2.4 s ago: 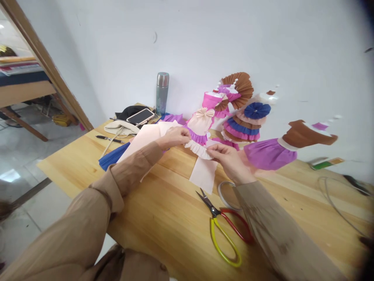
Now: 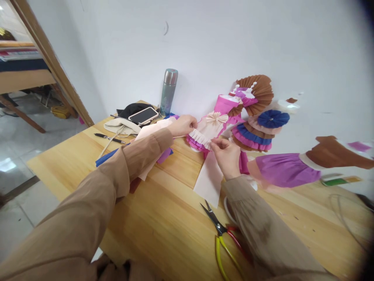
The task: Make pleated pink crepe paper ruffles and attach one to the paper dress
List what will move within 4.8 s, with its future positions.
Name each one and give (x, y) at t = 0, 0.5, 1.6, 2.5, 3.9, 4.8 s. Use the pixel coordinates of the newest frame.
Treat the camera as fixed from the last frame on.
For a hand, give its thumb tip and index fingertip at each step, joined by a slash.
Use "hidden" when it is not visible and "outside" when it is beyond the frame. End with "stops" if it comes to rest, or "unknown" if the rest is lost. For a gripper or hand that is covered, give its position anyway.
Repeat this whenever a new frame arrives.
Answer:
pale pink pleated paper ruffle: (200, 138) (201, 138) (201, 137) (200, 140) (215, 161) (225, 162)
left hand: (190, 131)/(195, 132) (190, 131)/(194, 132) (190, 129)/(195, 130) (192, 130)/(194, 131) (202, 146)/(205, 151) (212, 147)/(235, 143)
right hand: (211, 143)/(210, 141) (210, 144)/(211, 140) (212, 142)/(212, 140) (212, 146)/(211, 143) (228, 155)/(228, 147) (230, 161)/(232, 164)

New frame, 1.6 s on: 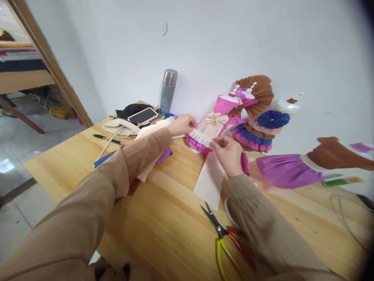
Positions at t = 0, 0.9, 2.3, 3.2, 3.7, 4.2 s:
pale pink pleated paper ruffle: (201, 138) (200, 140) (215, 163) (226, 163) (272, 181) (264, 182)
left hand: (190, 129)/(195, 130) (192, 131)/(194, 132) (202, 148)/(205, 152) (213, 148)/(235, 144) unknown
right hand: (212, 143)/(212, 141) (211, 146)/(211, 144) (229, 156)/(228, 148) (230, 162)/(233, 165) (279, 182)/(284, 184) (273, 184)/(276, 185)

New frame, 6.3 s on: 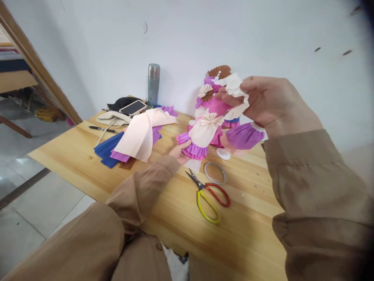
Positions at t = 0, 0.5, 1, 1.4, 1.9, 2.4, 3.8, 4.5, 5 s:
pale pink pleated paper ruffle: (236, 92) (236, 104) (213, 141) (187, 152) (185, 154) (185, 146) (185, 145) (189, 145) (191, 143)
right hand: (241, 90)/(246, 86) (239, 97)/(246, 103) (211, 135)/(217, 136) (188, 151)/(193, 153) (185, 149)/(187, 151) (187, 146)/(189, 150) (188, 142)/(192, 145) (191, 146)/(194, 144) (191, 149)/(194, 142)

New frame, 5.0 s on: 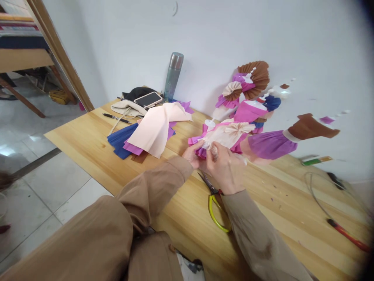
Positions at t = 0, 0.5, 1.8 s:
right hand: (210, 150)/(213, 143) (209, 155)/(217, 141) (217, 154)/(218, 157)

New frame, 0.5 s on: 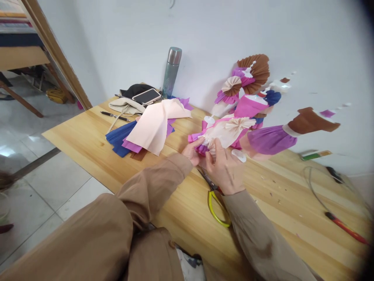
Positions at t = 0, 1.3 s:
right hand: (208, 151)/(217, 137) (216, 150)/(217, 154)

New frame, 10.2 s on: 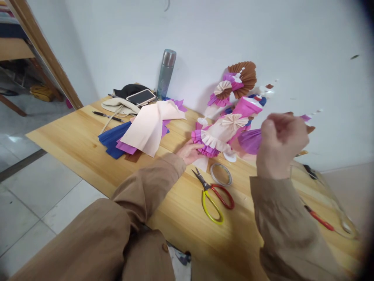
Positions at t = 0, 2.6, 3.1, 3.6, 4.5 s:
pale pink pleated paper ruffle: (213, 142) (202, 146) (207, 143) (205, 145) (201, 145)
left hand: (205, 146)/(206, 136) (203, 136)/(209, 137) (209, 142)/(210, 139) (200, 142)/(201, 139) (207, 150)/(206, 149)
right hand: (265, 122)/(265, 116) (204, 152)/(203, 144) (211, 149)/(210, 145) (217, 149)/(208, 144) (214, 149)/(204, 147)

